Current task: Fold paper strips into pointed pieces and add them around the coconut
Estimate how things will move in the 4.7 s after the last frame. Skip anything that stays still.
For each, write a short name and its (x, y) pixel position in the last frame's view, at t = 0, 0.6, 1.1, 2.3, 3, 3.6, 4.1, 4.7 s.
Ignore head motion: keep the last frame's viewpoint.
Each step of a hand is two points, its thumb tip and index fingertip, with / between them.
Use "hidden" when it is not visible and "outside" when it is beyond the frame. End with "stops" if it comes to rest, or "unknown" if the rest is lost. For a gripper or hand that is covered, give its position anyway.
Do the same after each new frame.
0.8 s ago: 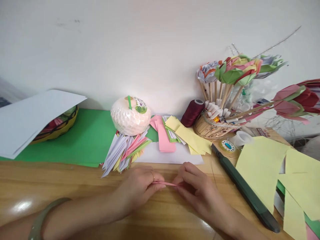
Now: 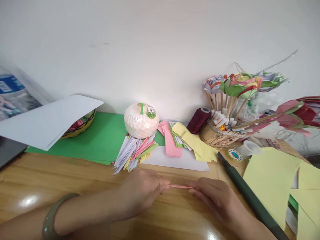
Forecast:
narrow folded pink paper piece: (179, 187) (175, 199) (162, 203) (136, 150) stops
wide pink paper strip: (171, 143) (171, 143) (171, 143) hidden (173, 185) (175, 186) (174, 184) (175, 183)
left hand: (166, 184)/(169, 193) (157, 196)/(158, 210) (151, 207)/(156, 196) (151, 197)/(152, 197) (163, 190)/(165, 189) (161, 184)/(163, 192) (156, 179)/(161, 182) (155, 178)/(157, 183)
right hand: (192, 190)/(186, 193) (193, 199)/(192, 209) (183, 206)/(179, 214) unknown

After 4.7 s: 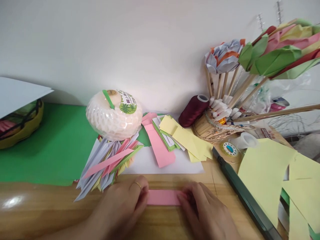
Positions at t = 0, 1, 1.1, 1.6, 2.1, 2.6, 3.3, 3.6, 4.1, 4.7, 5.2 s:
wide pink paper strip: (163, 197) (170, 214) (170, 216) (164, 219) (163, 220) (165, 229) outside outside hidden outside (171, 231)
left hand: (139, 190)/(142, 196) (151, 206)/(165, 195) (151, 206)/(165, 195) (140, 203)/(154, 190) (143, 214)/(154, 199) (137, 211)/(148, 197) (122, 200)/(144, 188) (142, 222)/(159, 200) (148, 223)/(165, 212) outside/(166, 227) (148, 226)/(160, 208)
right hand: (183, 193)/(184, 198) (184, 197)/(179, 200) (186, 204)/(176, 199) (190, 221)/(170, 203) (183, 223)/(164, 201) (206, 232)/(182, 205) (181, 204)/(180, 208) (173, 217)/(177, 232) outside (175, 220)/(166, 207) (176, 212)/(169, 202)

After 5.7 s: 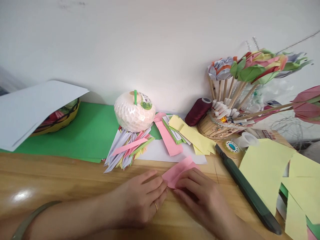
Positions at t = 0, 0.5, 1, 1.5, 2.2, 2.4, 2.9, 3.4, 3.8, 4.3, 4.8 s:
wide pink paper strip: (178, 173) (177, 172) (177, 171) (177, 172) (179, 181) (184, 195) (184, 204) (183, 206) stops
left hand: (161, 198)/(169, 190) (163, 194)/(171, 188) (163, 196)/(173, 187) (163, 198)/(172, 186) (166, 193)/(172, 182) (165, 191)/(170, 185) (162, 183)/(172, 181) (161, 187)/(170, 182) stops
right hand: (177, 186)/(176, 193) (179, 181)/(178, 190) (178, 180)/(178, 189) (178, 180)/(179, 188) (177, 197)/(165, 194) (182, 183)/(176, 183) (180, 174)/(178, 177) (185, 185)/(175, 182) (185, 189)/(174, 184) (186, 191)/(176, 185) (194, 189)/(184, 190)

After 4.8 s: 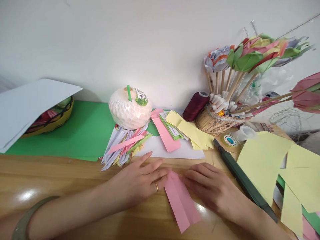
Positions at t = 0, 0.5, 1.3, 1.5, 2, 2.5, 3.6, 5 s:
wide pink paper strip: (181, 201) (177, 182) (177, 168) (176, 167) (176, 167) (177, 168) (181, 193) (181, 194)
left hand: (159, 182)/(169, 177) (157, 182)/(170, 174) (162, 191)/(170, 184) (163, 193)/(170, 185) (165, 194)/(174, 184) (165, 193)/(173, 184) (159, 184)/(170, 179) (160, 185)/(169, 180)
right hand: (192, 184)/(182, 184) (191, 196)/(180, 199) (180, 182)/(179, 188) (180, 178)/(179, 185) (179, 176)/(180, 184) (185, 176)/(183, 184) (179, 173)/(173, 173) (182, 183)/(172, 177)

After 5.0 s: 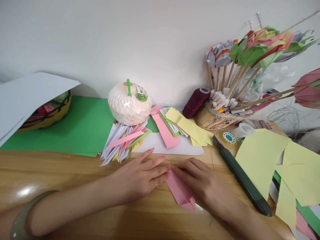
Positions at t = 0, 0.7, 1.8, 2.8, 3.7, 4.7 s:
wide pink paper strip: (181, 189) (170, 168) stops
left hand: (160, 181)/(169, 175) (158, 178)/(158, 177) (160, 170)/(157, 175) (155, 168)/(155, 173) (159, 178)/(163, 175) (152, 181)/(163, 179)
right hand: (182, 179)/(171, 172) (188, 175)/(179, 170) (185, 173)/(181, 179) (181, 168)/(183, 175) (191, 179)/(176, 173) (182, 178)/(176, 172)

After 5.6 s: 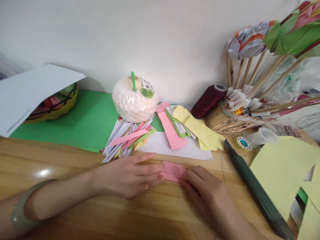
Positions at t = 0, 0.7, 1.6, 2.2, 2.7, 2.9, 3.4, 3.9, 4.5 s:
wide pink paper strip: (173, 171) (173, 173) (168, 180) (170, 178) (169, 177) (170, 178) (169, 175) stops
left hand: (153, 182)/(164, 178) (156, 178)/(161, 175) (160, 173)/(155, 178) (157, 184)/(158, 183) (159, 177)/(159, 181) (159, 182)/(163, 176) (160, 176)/(159, 180) stops
right hand: (186, 178)/(182, 186) (187, 190)/(178, 191) (183, 188)/(175, 180) (185, 183)/(180, 182) (184, 182)/(180, 181) (183, 182)/(175, 173) (185, 177)/(179, 178) (184, 175)/(182, 181) (185, 174)/(183, 179)

